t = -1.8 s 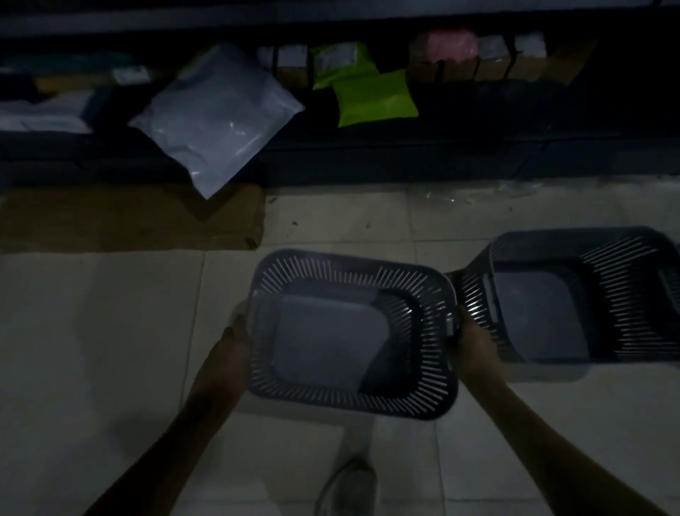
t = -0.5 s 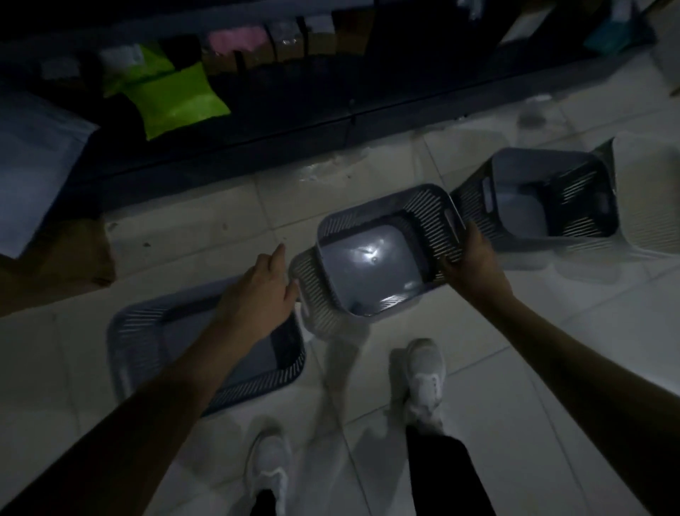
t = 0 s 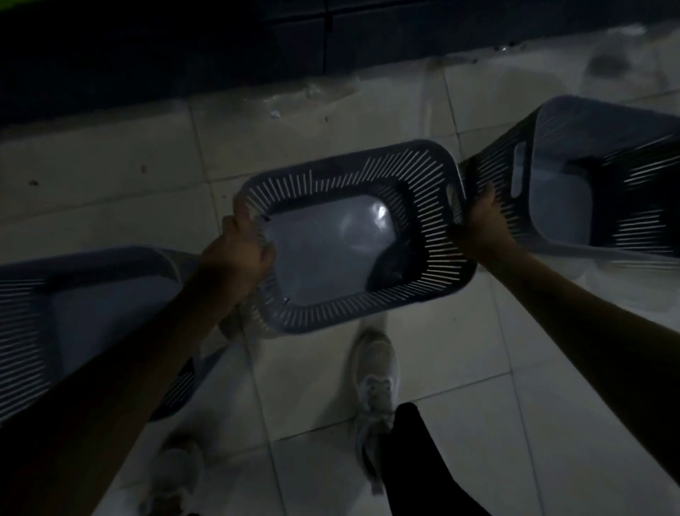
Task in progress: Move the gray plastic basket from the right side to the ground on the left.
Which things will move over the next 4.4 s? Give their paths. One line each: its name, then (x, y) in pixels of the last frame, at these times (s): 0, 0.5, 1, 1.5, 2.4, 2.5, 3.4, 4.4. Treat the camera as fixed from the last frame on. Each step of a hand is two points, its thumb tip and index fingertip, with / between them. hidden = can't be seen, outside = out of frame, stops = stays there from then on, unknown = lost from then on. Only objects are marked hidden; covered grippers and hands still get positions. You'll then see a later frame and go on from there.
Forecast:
gray plastic basket: (355, 237) (335, 237) (152, 243) outside outside outside (40, 353) (84, 307)
left hand: (268, 240)/(237, 203) (180, 218)/(169, 194) outside outside outside outside outside (405, 285)/(371, 187)
right hand: (443, 220)/(479, 184) (439, 230)/(463, 189) (332, 247)/(394, 102) outside outside/(18, 314) outside/(10, 306) (115, 366)/(115, 296) outside

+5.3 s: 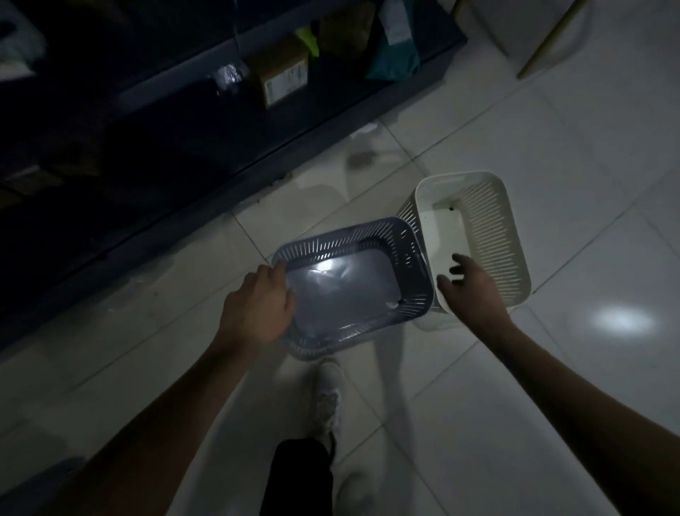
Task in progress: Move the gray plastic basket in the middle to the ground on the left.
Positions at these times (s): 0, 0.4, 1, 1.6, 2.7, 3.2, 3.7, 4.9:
gray plastic basket: (352, 285) (352, 285) (346, 287) (341, 280) (163, 409) outside outside outside
left hand: (290, 292)/(280, 269) (288, 276)/(269, 247) (291, 293)/(267, 275) (261, 273)/(251, 271) outside outside outside outside
right hand: (437, 275)/(455, 256) (423, 249)/(432, 231) (402, 265)/(406, 241) (404, 267)/(410, 239) outside/(139, 505) outside outside outside

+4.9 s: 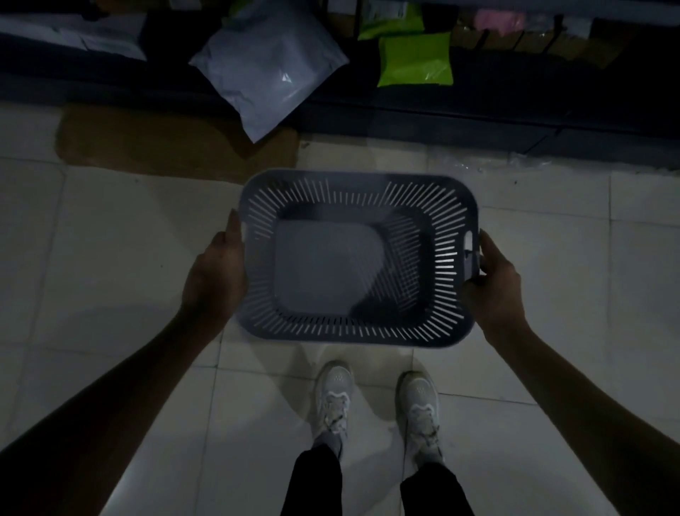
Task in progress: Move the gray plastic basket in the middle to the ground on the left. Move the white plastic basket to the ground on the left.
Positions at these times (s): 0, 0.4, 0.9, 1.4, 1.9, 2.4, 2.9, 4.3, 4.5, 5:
gray plastic basket: (358, 257) (358, 272) (364, 263) (353, 270) (303, 257) stops
left hand: (242, 255)/(231, 212) (245, 270)/(235, 227) (261, 270)/(251, 231) (264, 264)/(257, 251) (487, 245)/(479, 214) outside outside outside outside outside
right hand: (456, 268)/(464, 230) (455, 280)/(463, 235) (437, 276)/(446, 246) (429, 291)/(446, 256) (635, 317)/(666, 290) outside outside outside outside outside

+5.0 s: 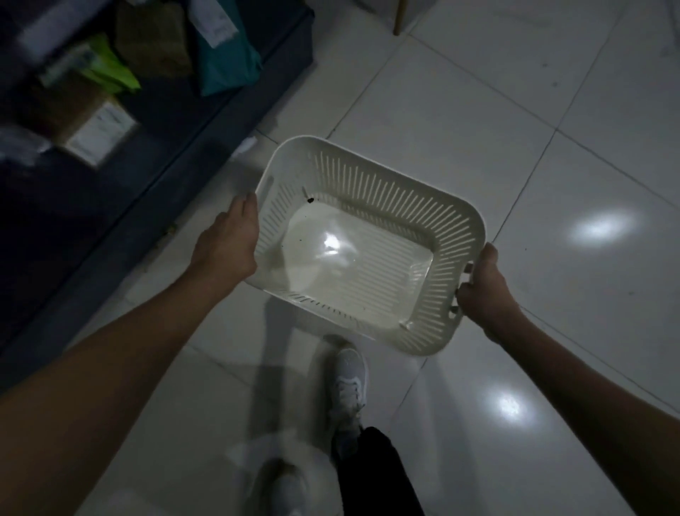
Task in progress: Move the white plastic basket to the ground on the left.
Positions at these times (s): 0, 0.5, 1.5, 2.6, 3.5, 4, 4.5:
white plastic basket: (363, 245) (282, 309) outside outside outside outside outside
left hand: (242, 259)/(248, 194) (35, 440)/(29, 350) unknown
right hand: (448, 288)/(466, 247) (385, 419)/(400, 309) unknown

